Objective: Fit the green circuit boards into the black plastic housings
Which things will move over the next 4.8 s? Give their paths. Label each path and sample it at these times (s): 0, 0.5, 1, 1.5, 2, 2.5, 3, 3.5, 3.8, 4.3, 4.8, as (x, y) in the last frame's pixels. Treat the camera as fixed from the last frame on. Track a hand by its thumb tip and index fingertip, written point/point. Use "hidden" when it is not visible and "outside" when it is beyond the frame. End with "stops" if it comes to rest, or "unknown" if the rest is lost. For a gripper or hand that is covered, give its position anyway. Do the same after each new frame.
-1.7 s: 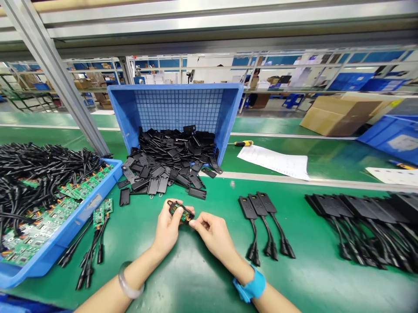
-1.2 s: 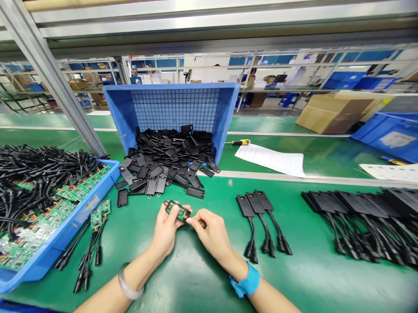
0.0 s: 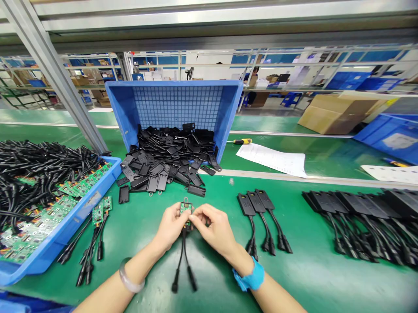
black plastic housing base: (186, 211) (188, 216) (188, 220) (187, 216) (186, 208) (189, 210) (190, 215) (192, 217) (195, 210) (217, 206) (237, 203)
black plastic housing cover: hidden hidden hidden hidden (204, 168) (203, 198) (192, 213) (193, 217) (196, 208) (217, 205) (237, 203)
left hand: (195, 209)/(193, 212) (196, 219)/(197, 226) (196, 223)/(196, 229) (197, 211)/(194, 213) (198, 219)/(193, 205) (201, 224)/(196, 205) (204, 237)/(201, 213) (204, 229)/(203, 213) (206, 233)/(195, 198) (184, 223)/(190, 208) (83, 234)/(87, 225)
right hand: (191, 216)/(193, 223) (194, 214)/(191, 215) (195, 216)/(195, 221) (229, 178)/(231, 180) (207, 171)/(206, 172) (207, 198)/(204, 186) (198, 208)/(196, 201) (200, 202)/(198, 212) (192, 212)/(194, 193) (236, 202)/(231, 193) (198, 220)/(191, 218)

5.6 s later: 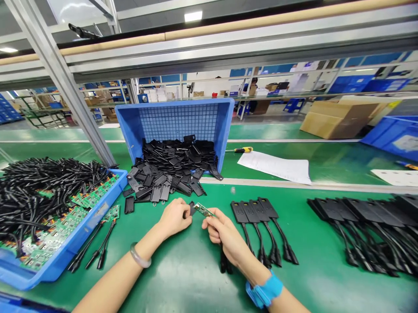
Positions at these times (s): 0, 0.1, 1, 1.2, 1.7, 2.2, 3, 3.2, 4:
green circuit board with cables: (203, 210) (200, 211) (188, 219) (187, 220) (188, 220) (186, 220) (185, 217) (190, 224) (193, 228)
black plastic housing base: (191, 209) (187, 213) (186, 217) (185, 218) (187, 219) (185, 219) (185, 217) (189, 224) (192, 227)
left hand: (189, 216)/(188, 219) (185, 218)/(189, 215) (193, 218)/(192, 207) (192, 215)/(191, 209) (191, 213)/(189, 209) (189, 213)/(186, 209) (188, 211)/(185, 207) (197, 220)/(196, 218) (201, 234)/(202, 236)
right hand: (205, 216)/(206, 217) (204, 216)/(203, 215) (199, 227)/(188, 217) (197, 228)/(187, 219) (195, 229)/(195, 222) (192, 233)/(200, 246) (191, 228)/(196, 243) (197, 222)/(196, 226) (197, 226)/(194, 228)

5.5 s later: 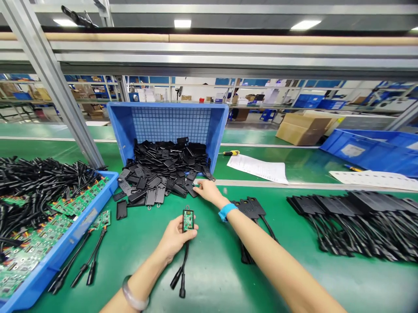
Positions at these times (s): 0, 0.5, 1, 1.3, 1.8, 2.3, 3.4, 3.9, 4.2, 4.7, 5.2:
green circuit board with cables: (188, 221) (182, 216) (192, 220) (180, 214) (194, 219) hidden hidden hidden hidden hidden hidden
black plastic housing base: (188, 221) (182, 217) (194, 219) (182, 214) (195, 220) (199, 226) (216, 209) (224, 206) stops
black plastic housing cover: (194, 189) (193, 219) (209, 222) (199, 226) (202, 224) (200, 226) (216, 209) (224, 206) stops
green circuit board with cables: (105, 217) (105, 217) (105, 217) (105, 217) (105, 217) (105, 217) (105, 217) (141, 215) (161, 213) (192, 211) (185, 213)
empty black housing shell: (121, 210) (121, 210) (121, 210) (121, 210) (121, 210) (121, 210) (121, 210) (121, 210) (124, 213) (129, 215) (129, 215)
left hand: (201, 232)/(195, 219) (197, 229)/(191, 212) (205, 234)/(199, 218) (195, 222)/(188, 211) (209, 244)/(203, 223) (213, 246)/(206, 227) (205, 246)/(195, 210) (106, 230)/(114, 222) (132, 238)/(137, 230) (167, 204)/(165, 204) (187, 221)/(184, 204)
right hand: (195, 186)/(198, 188) (196, 220)/(189, 214) (209, 210)/(203, 210) (198, 225)/(200, 220) (206, 215)/(206, 215) (204, 215)/(205, 217) (219, 215)/(221, 209) (206, 223)/(204, 216) (186, 246)/(181, 231) (201, 221)/(199, 218) (202, 222)/(200, 221)

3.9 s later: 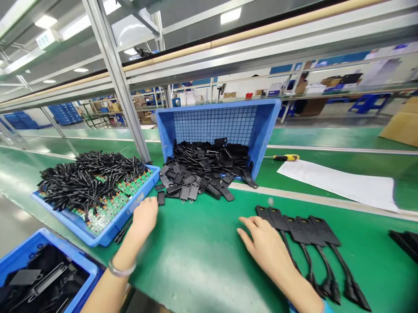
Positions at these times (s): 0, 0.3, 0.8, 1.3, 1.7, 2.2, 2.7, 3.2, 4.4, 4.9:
green circuit board with cables: (177, 204) (194, 207) (225, 212) (218, 213) (216, 215) (213, 221) (214, 222) (214, 219) (215, 218) (214, 222)
black plastic housing base: hidden hidden hidden (211, 208) (215, 212) (214, 217) stops
left hand: (150, 209)/(156, 205) (169, 220)/(173, 215) (199, 200)/(198, 200) (219, 219)/(217, 203) (218, 216)/(219, 200) (219, 211)/(217, 208) (218, 211)/(215, 208) (223, 216)/(218, 203) (223, 221)/(219, 201) (220, 212)/(219, 206)
right hand: (241, 228)/(240, 220) (216, 241)/(212, 228) (234, 222)/(232, 220) (235, 223)/(232, 222) (231, 226)/(231, 229) (223, 228)/(225, 233) (221, 229)/(224, 241) (223, 225)/(225, 238) (228, 227)/(230, 239) (223, 227)/(228, 239)

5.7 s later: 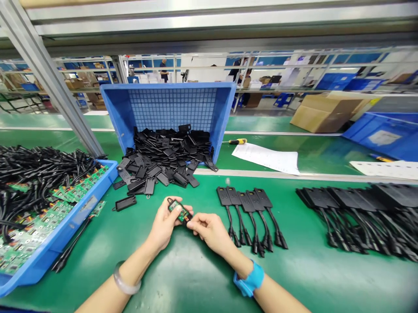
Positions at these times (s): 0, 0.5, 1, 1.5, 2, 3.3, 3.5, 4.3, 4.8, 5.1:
green circuit board with cables: (181, 213) (180, 208) (187, 217) (188, 218) (184, 214) (187, 202) (188, 205) hidden hidden hidden
black plastic housing base: (180, 211) (180, 208) (186, 217) (187, 218) (184, 215) (186, 206) (186, 209) (187, 212) (190, 216) (194, 204)
black plastic housing cover: hidden hidden hidden hidden hidden (187, 211) (184, 213) (188, 211) (190, 215) (194, 204)
left hand: (183, 205)/(181, 201) (188, 204)/(184, 201) (200, 222)/(194, 222) (199, 222)/(196, 224) (194, 213)/(191, 216) (195, 218)/(190, 208) (197, 220)/(190, 206) (201, 224)/(197, 210) (200, 224)/(200, 214) (198, 224)/(186, 197)
right hand: (186, 222)/(193, 232) (182, 221)/(192, 229) (191, 216)/(192, 219) (193, 217)/(193, 218) (203, 199)/(201, 201) (191, 204)/(186, 197) (190, 213)/(184, 202) (192, 205)/(192, 199) (195, 200)/(195, 212) (192, 213)/(194, 190)

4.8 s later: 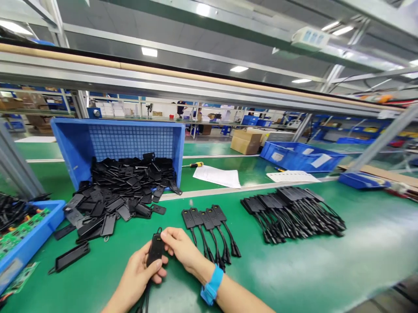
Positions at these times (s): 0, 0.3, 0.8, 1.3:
black plastic housing base: (155, 250) (160, 236) (179, 219) (156, 245)
black plastic housing cover: (155, 250) (160, 235) (179, 219) (156, 245)
left hand: (166, 257)/(166, 245) (163, 258)/(152, 229) (157, 249)/(151, 228) (150, 244)/(149, 225)
right hand: (159, 230)/(161, 244) (159, 247)/(160, 219) (173, 225)/(183, 208) (142, 287)/(152, 236)

